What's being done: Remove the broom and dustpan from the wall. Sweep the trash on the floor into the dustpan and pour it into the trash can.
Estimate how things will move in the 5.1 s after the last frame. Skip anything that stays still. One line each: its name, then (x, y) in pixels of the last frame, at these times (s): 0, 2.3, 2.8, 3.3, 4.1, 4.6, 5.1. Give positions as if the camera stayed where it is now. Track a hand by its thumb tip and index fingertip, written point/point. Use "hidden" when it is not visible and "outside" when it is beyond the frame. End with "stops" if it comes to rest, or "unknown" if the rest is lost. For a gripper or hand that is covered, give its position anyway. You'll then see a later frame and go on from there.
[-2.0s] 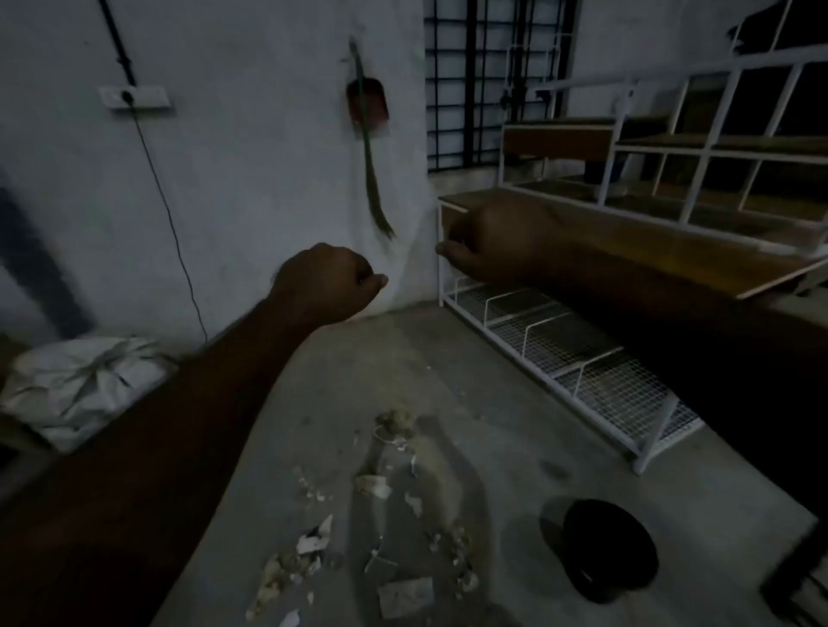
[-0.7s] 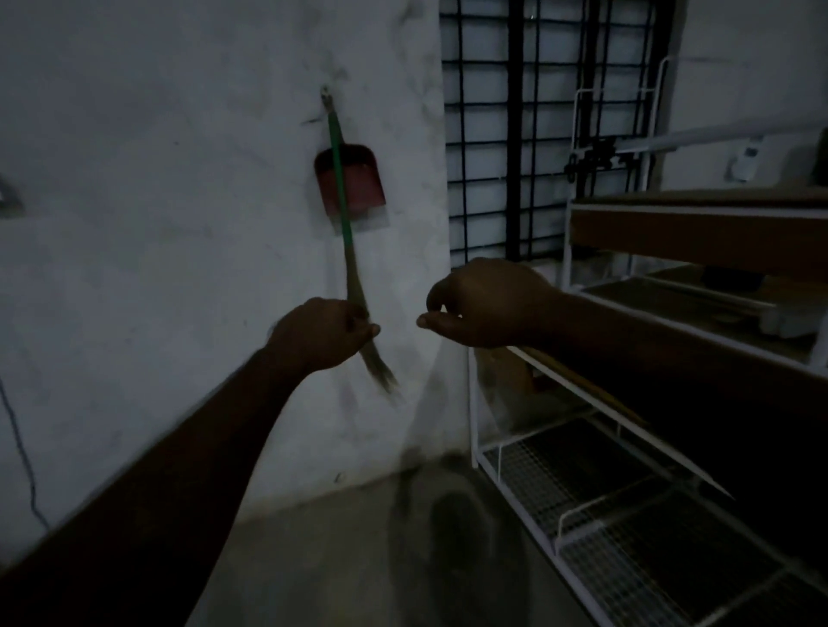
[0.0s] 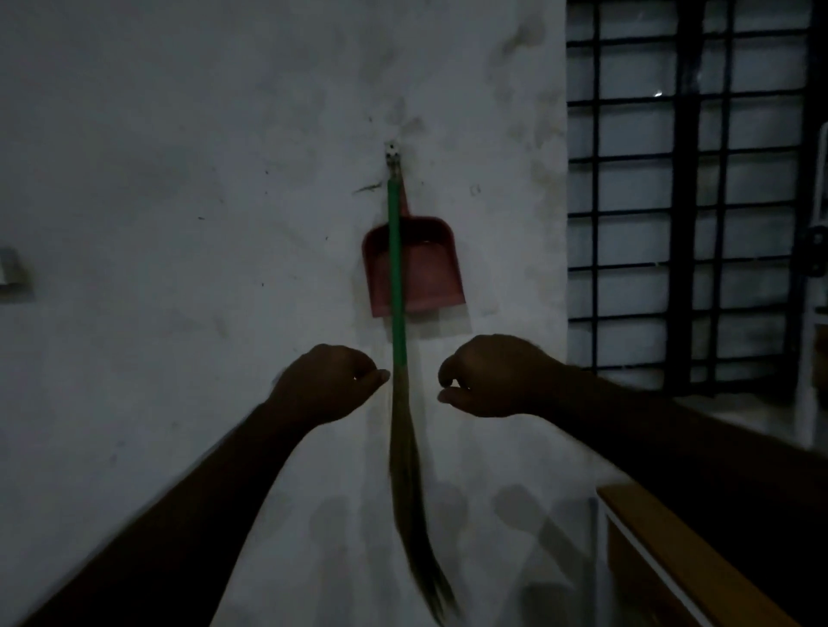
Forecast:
grass broom with green handle: (400, 375) hidden hidden (394, 244) (262, 310) (99, 544) outside
red plastic dustpan: (415, 264) hidden hidden (372, 249) (260, 315) (116, 473) outside

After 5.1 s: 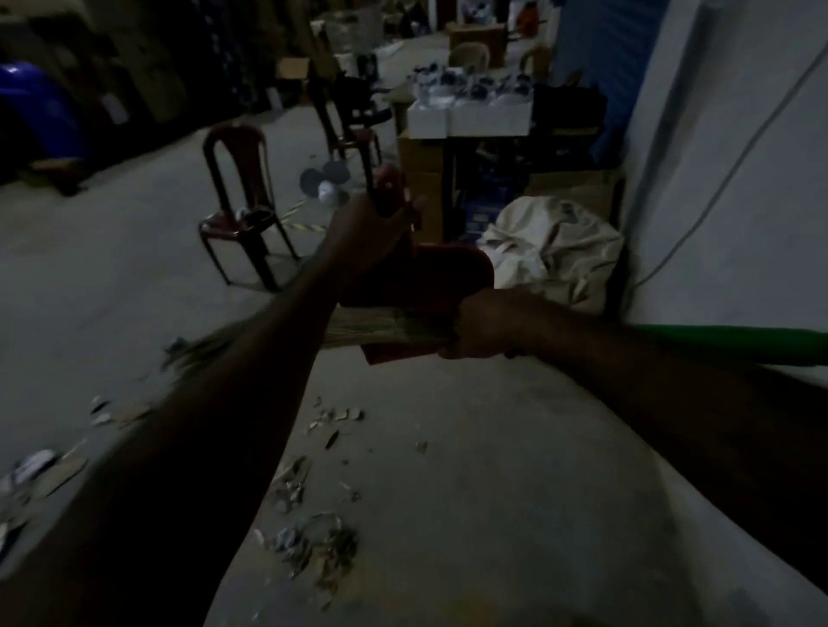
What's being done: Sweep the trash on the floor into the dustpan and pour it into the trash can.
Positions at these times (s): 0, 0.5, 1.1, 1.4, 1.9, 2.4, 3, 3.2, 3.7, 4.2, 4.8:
grass broom with green handle: (442, 328) (376, 330) (274, 376) (248, 386) (324, 453) (363, 474) (375, 482) (379, 490) (393, 513) (401, 529) (392, 501)
red plastic dustpan: (420, 291) (338, 293) (75, 393) (73, 489) (268, 532) (300, 611) (311, 603) (314, 598) (331, 594) (327, 606) (337, 604)
clump of crumpled paper and tape scraps: (323, 549) (323, 549) (323, 549) (323, 549) (323, 549) (323, 549) (323, 549) (323, 549) (323, 549) (324, 606) (334, 597)
left hand: (424, 200)/(403, 214) (319, 267)/(288, 274) outside (38, 520)/(12, 546) (258, 590)/(261, 595) outside outside outside outside outside outside
right hand: (437, 351)/(468, 343) (380, 348)/(394, 335) (288, 386)/(299, 369) (250, 397)/(270, 384) (319, 461)/(337, 451) (355, 484)/(370, 470) (370, 485)/(387, 482) (373, 493)/(390, 487) (387, 518)/(406, 514) (398, 531)/(409, 529) (390, 504)/(405, 503)

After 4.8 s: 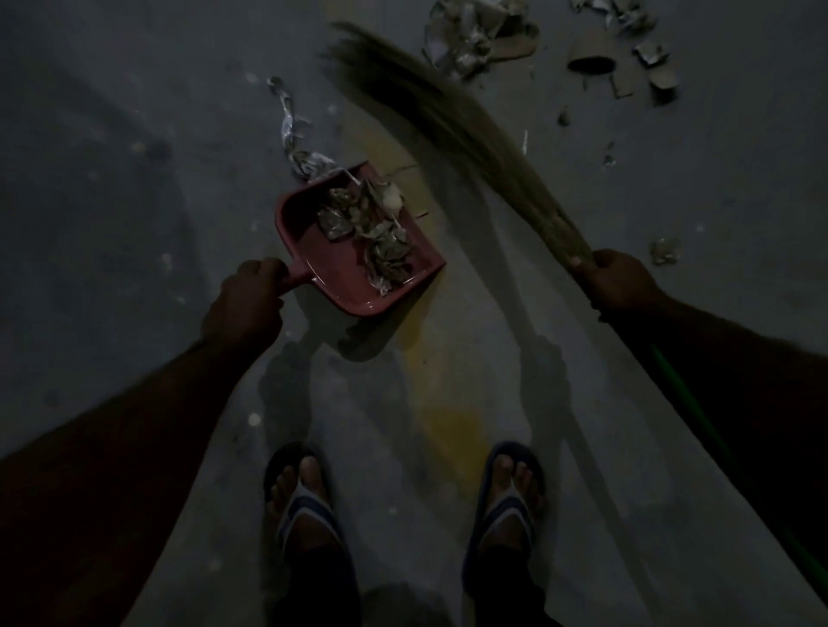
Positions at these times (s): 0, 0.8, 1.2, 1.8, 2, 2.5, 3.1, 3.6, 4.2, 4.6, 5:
grass broom with green handle: (574, 255) (582, 327) (562, 367) (509, 242) (469, 197) (475, 337) (508, 256) (526, 339) (746, 367) (758, 400) (762, 449)
red plastic dustpan: (358, 242) (422, 274) (404, 283) (382, 314) (346, 322) (321, 297) (335, 284) (366, 275) (511, 310) (597, 297) (579, 268)
clump of crumpled paper and tape scraps: (369, 230) (431, 260) (415, 267) (394, 294) (366, 303) (338, 288) (340, 280) (360, 265) (480, 304) (550, 287) (539, 254)
left hand: (272, 305)/(280, 279) (339, 328)/(347, 299) (340, 348)/(342, 313) (314, 391)/(315, 358) (282, 405)/(279, 373) (288, 383)/(282, 344) (284, 370)/(278, 343) (314, 338)/(316, 312) (422, 367)/(431, 337) (509, 330)/(523, 314) (508, 297)/(519, 283)
right hand: (572, 253)/(581, 282) (592, 336)/(585, 339) (570, 363)/(564, 372) (511, 245)/(515, 242) (471, 201)/(487, 200) (483, 335)/(483, 344) (512, 259)/(517, 276) (535, 338)/(526, 341) (750, 380)/(743, 373) (776, 422)/(759, 426) (770, 452)/(765, 440)

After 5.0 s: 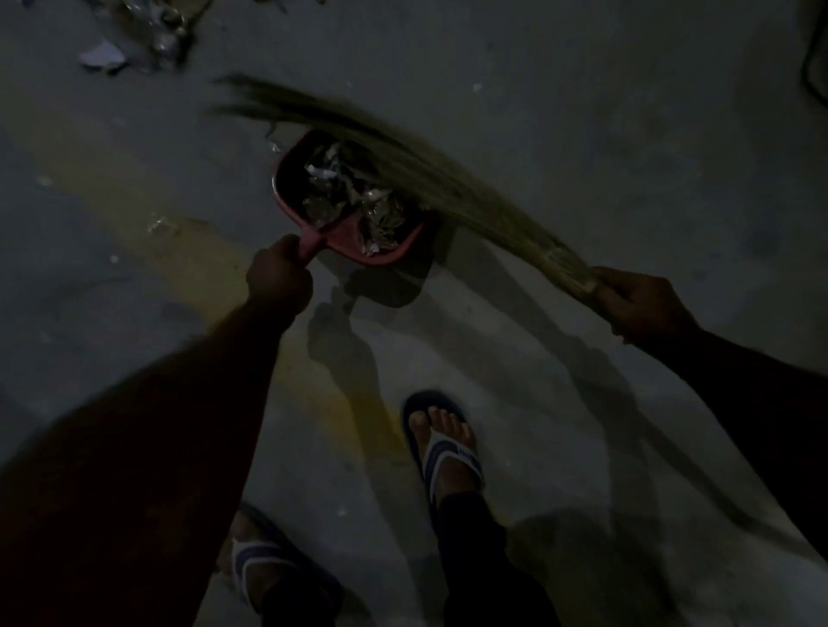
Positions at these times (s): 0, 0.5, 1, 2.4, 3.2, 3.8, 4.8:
grass broom with green handle: (582, 281) (510, 196) (383, 224) (274, 215) (316, 281) (439, 336) (274, 248)
red plastic dustpan: (349, 203) (262, 263) (124, 316) (86, 365) (88, 291) (221, 311) (66, 324)
clump of crumpled paper and tape scraps: (352, 200) (264, 267) (121, 319) (77, 372) (85, 292) (220, 311) (62, 330)
left hand: (297, 271)/(304, 250) (210, 382)/(200, 343) (67, 432)/(59, 401) (66, 496)/(43, 471) (60, 413)/(47, 380) (188, 421)/(178, 388) (62, 431)/(71, 405)
right hand: (589, 280)/(582, 270) (520, 206)/(526, 202) (390, 230)/(406, 253) (269, 214)/(280, 214) (322, 285)/(318, 279) (441, 331)/(446, 323) (277, 247)/(304, 258)

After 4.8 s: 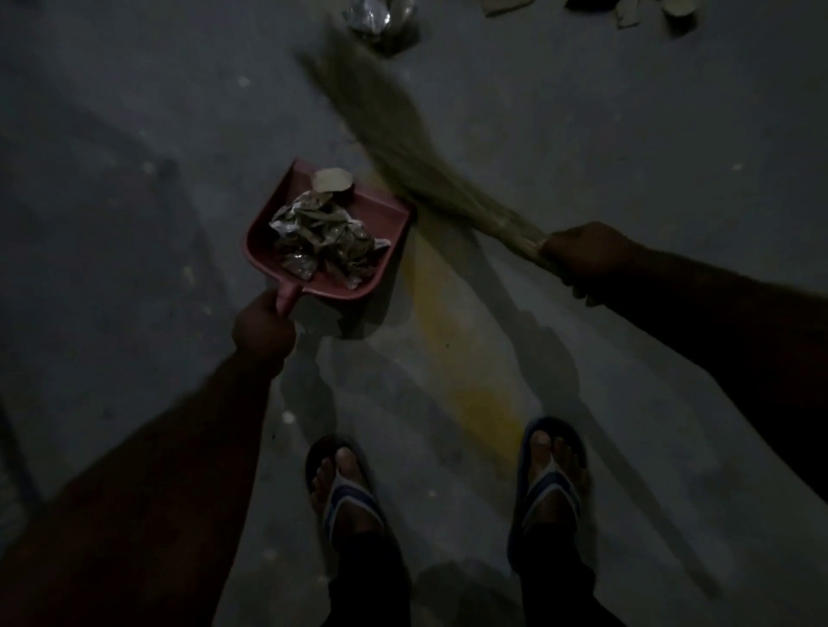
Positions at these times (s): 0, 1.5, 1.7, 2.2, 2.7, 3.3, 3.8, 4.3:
grass broom with green handle: (533, 244) hidden hidden hidden hidden outside outside outside
red plastic dustpan: (327, 233) hidden hidden hidden hidden outside outside outside
clump of crumpled paper and tape scraps: (325, 237) hidden hidden hidden hidden outside outside hidden

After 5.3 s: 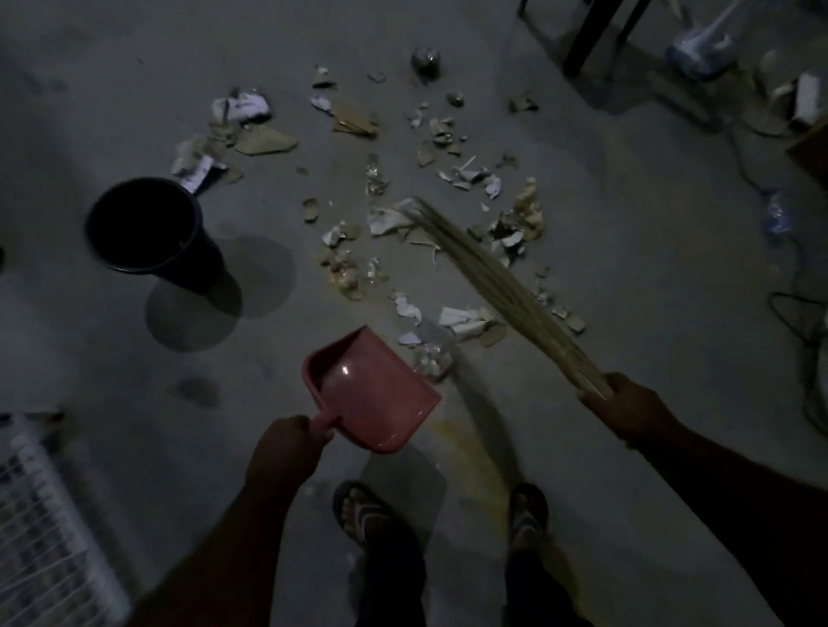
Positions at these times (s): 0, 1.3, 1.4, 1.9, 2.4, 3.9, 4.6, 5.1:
grass broom with green handle: (595, 385) (542, 442) (547, 434) (590, 397) (561, 408) (572, 388) (581, 431) (578, 419)
red plastic dustpan: (370, 390) (405, 401) (407, 395) (429, 390) (447, 374) (445, 373) (452, 377) (484, 379)
crumpled clear plastic wad: (432, 359) (390, 394) (389, 397) (409, 393) (424, 367) (419, 375) (427, 377) (457, 377)
folded white paper: (463, 321) (463, 321) (463, 321) (463, 321) (458, 326) (476, 331) (457, 356) (491, 355)
brown cardboard scrap: (493, 335) (493, 335) (493, 335) (493, 335) (493, 335) (493, 335) (457, 381) (486, 386)
left hand: (331, 435)/(311, 448) (393, 432)/(383, 441) (388, 435)/(380, 443) (407, 430)/(398, 437) (418, 403)/(407, 405) (421, 405)/(410, 412) (424, 405)/(416, 406) (453, 405)/(445, 407)
right hand: (578, 388)/(598, 387) (533, 448)/(537, 436) (536, 437)/(542, 429) (582, 399)/(591, 396) (555, 412)/(558, 411) (565, 393)/(575, 385) (571, 435)/(575, 425) (573, 424)/(576, 416)

